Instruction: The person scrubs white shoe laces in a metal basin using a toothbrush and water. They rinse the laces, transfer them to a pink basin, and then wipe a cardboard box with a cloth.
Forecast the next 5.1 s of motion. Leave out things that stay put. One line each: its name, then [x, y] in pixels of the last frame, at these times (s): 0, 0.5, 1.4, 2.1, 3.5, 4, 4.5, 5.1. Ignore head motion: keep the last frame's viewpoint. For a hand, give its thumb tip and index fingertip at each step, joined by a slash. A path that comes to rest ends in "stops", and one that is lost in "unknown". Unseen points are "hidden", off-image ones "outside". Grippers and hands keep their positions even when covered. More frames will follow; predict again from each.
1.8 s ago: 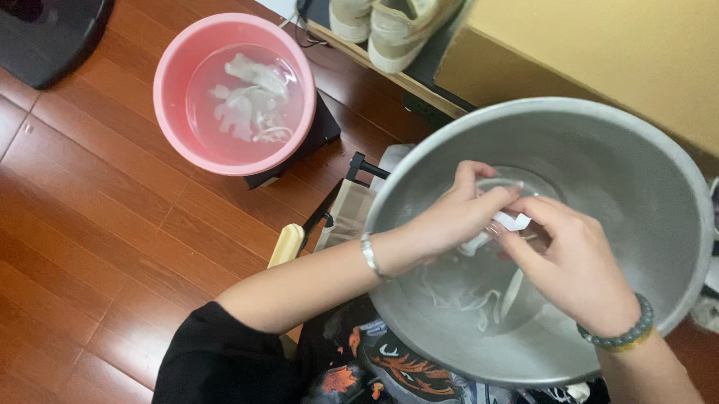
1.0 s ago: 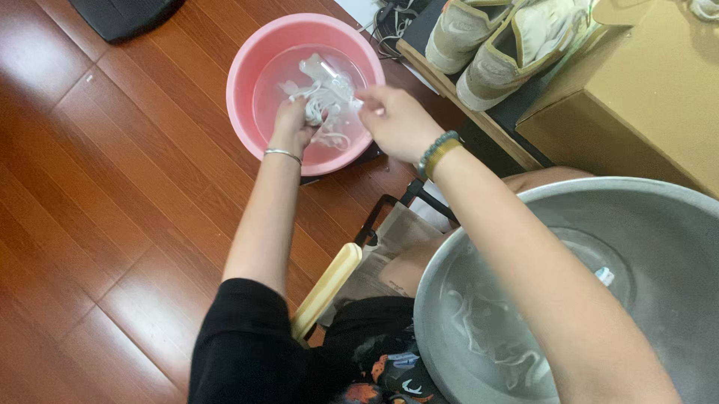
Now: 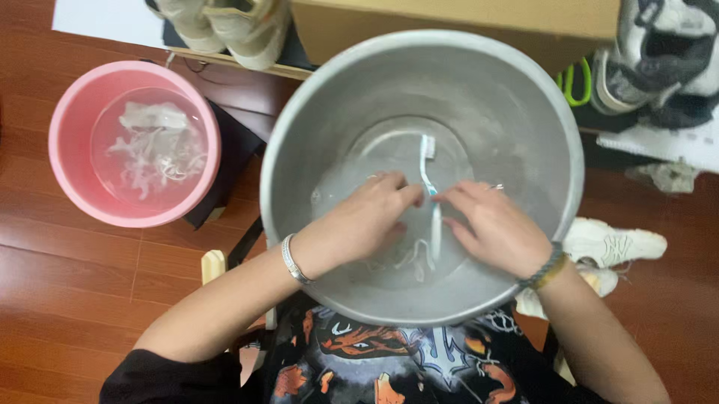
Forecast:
white shoelace: [413, 258] [419, 241] [437, 175] [445, 186] [513, 123] [408, 207] [408, 191] [416, 198]
left hand: [402, 229]/[420, 202] [372, 227]/[382, 214] [447, 165]/[452, 180] [375, 200]/[386, 183] [403, 206]/[400, 218] [385, 183]/[398, 166] [372, 192]/[386, 129] [381, 187]/[400, 128]
right hand: [449, 224]/[438, 198] [437, 239]/[439, 230] [445, 177]/[440, 167] [489, 176]/[483, 177] [629, 41]/[610, 48] [430, 199]/[423, 194] [392, 235]/[389, 233] [431, 249]/[388, 230]

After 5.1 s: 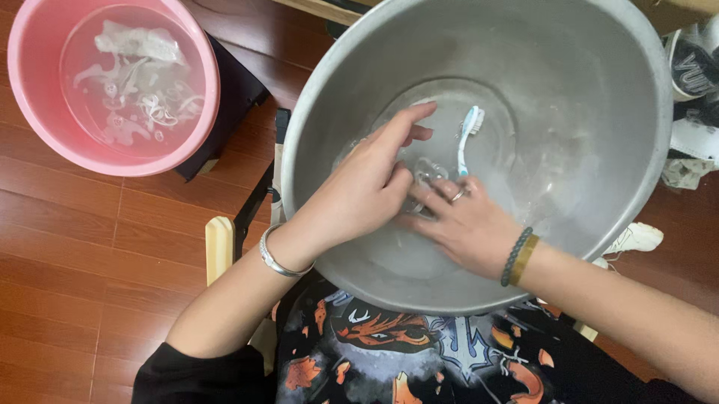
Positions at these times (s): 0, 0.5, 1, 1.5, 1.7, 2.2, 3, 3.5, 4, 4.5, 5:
white shoelace: [425, 182] [420, 217] [463, 162] [469, 160] [463, 162] [453, 173] [517, 129] [474, 153] [481, 164] [506, 145] [527, 138]
left hand: [398, 170]/[428, 105] [411, 167]/[432, 114] [431, 148]/[464, 162] [441, 147]/[472, 142] [444, 146]/[475, 144] [440, 143]/[440, 148] [515, 147]/[510, 126] [457, 133]/[472, 118] [458, 113]/[457, 117] [453, 132]/[467, 132] [446, 168]/[508, 87]
right hand: [437, 238]/[393, 215] [427, 214]/[406, 204] [475, 131]/[470, 140] [454, 143]/[462, 143] [451, 148]/[464, 142] [493, 146]/[459, 149] [467, 187]/[464, 145] [570, 126]/[549, 116] [517, 148]/[501, 157] [568, 182]/[498, 126] [584, 158]/[521, 76]

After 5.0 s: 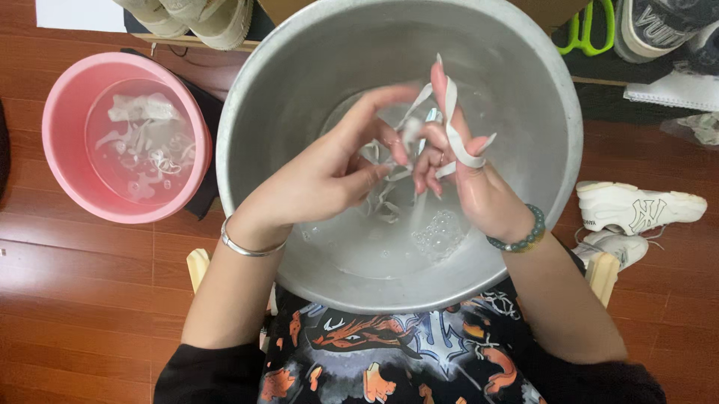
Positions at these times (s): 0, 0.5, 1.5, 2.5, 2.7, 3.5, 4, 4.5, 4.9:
white shoelace: [447, 132] [435, 153] [455, 155] [414, 152] [402, 157] [381, 162] [409, 114] [387, 128] [384, 147]
left hand: [381, 174]/[415, 89] [318, 156]/[362, 121] [441, 186]/[445, 117] [380, 102]/[426, 133] [403, 120]/[428, 138] [389, 58]/[392, 96] [411, 106]/[435, 129] [390, 87]/[414, 99] [394, 79]/[418, 96]
right hand: [486, 145]/[442, 71] [519, 121]/[436, 99] [486, 135]/[427, 138] [397, 180]/[417, 123] [388, 188]/[413, 161] [388, 283]/[405, 279] [397, 148]/[412, 142] [393, 190]/[402, 193] [387, 233]/[398, 240]

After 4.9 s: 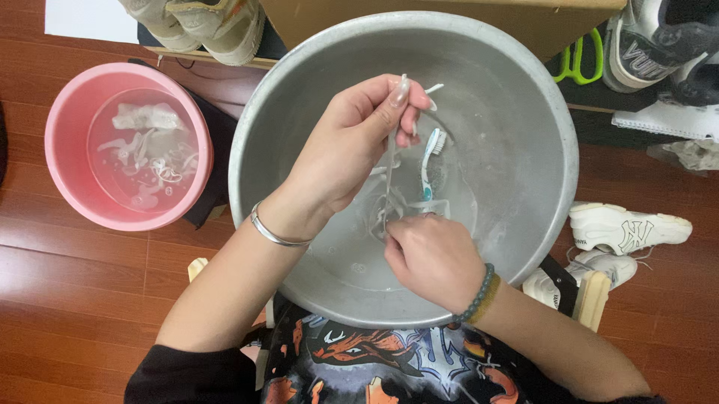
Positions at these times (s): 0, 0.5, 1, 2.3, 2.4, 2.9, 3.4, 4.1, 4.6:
white shoelace: [392, 157] [429, 157] [428, 168] [437, 145] [418, 168] [416, 177] [421, 166] [406, 166] [406, 165]
left hand: [406, 93]/[428, 109] [433, 150]/[440, 163] [434, 182]/[438, 139] [395, 176]/[435, 168] [397, 142]/[443, 157] [380, 146]/[390, 157] [411, 202]/[420, 199] [404, 186]/[411, 170] [402, 180]/[398, 143]
right hand: [391, 242]/[402, 249] [463, 167]/[469, 141] [440, 178]/[436, 165] [473, 127]/[480, 153] [436, 164]/[442, 169] [452, 191]/[456, 199] [425, 158]/[429, 143] [420, 185]/[446, 156] [425, 178]/[453, 165]

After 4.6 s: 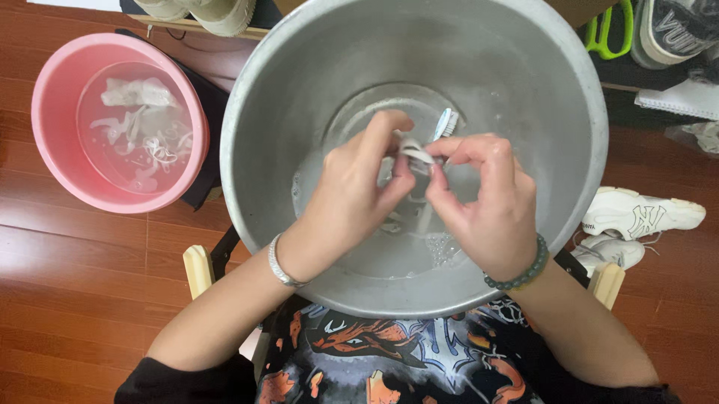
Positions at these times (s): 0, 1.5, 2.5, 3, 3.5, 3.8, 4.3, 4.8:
white shoelace: [413, 154] [400, 169] [419, 166] [447, 112] [424, 135] [428, 141] [459, 100] [451, 117]
left hand: [408, 170]/[405, 130] [355, 112]/[351, 128] [384, 163]/[372, 153] [424, 171]/[420, 154] [381, 175]/[375, 167] [416, 158]/[423, 132] [411, 186]/[424, 161] [370, 203]/[383, 179]
right hand: [432, 167]/[463, 154] [411, 202]/[412, 195] [452, 180]/[455, 187] [511, 35]/[489, 96] [447, 134]/[429, 102] [398, 172]/[386, 138] [467, 105]/[451, 119] [479, 93]/[436, 130]

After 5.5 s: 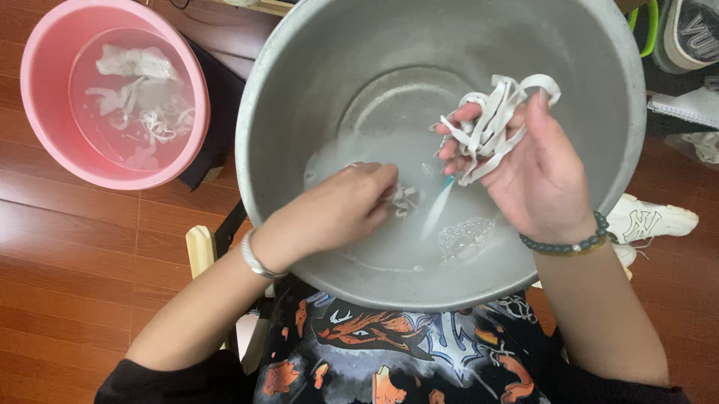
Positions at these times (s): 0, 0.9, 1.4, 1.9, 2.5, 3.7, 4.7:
white shoelace: [489, 126] [453, 126] [457, 150] [464, 181] stops
white shoelace: [402, 200] [416, 144] [465, 134] [421, 98] [439, 162] [467, 98] [502, 188]
left hand: [383, 206]/[383, 195] [442, 156]/[413, 148] [482, 100]/[460, 117] outside/[323, 1] [361, 128]/[339, 128] [395, 6]/[404, 56] [465, 209]/[491, 163]
right hand: [544, 96]/[464, 116] [456, 139]/[463, 112] [447, 170]/[424, 146] [493, 164]/[469, 182] [519, 178]/[500, 202] [466, 177]/[456, 194] [484, 178]/[457, 198]

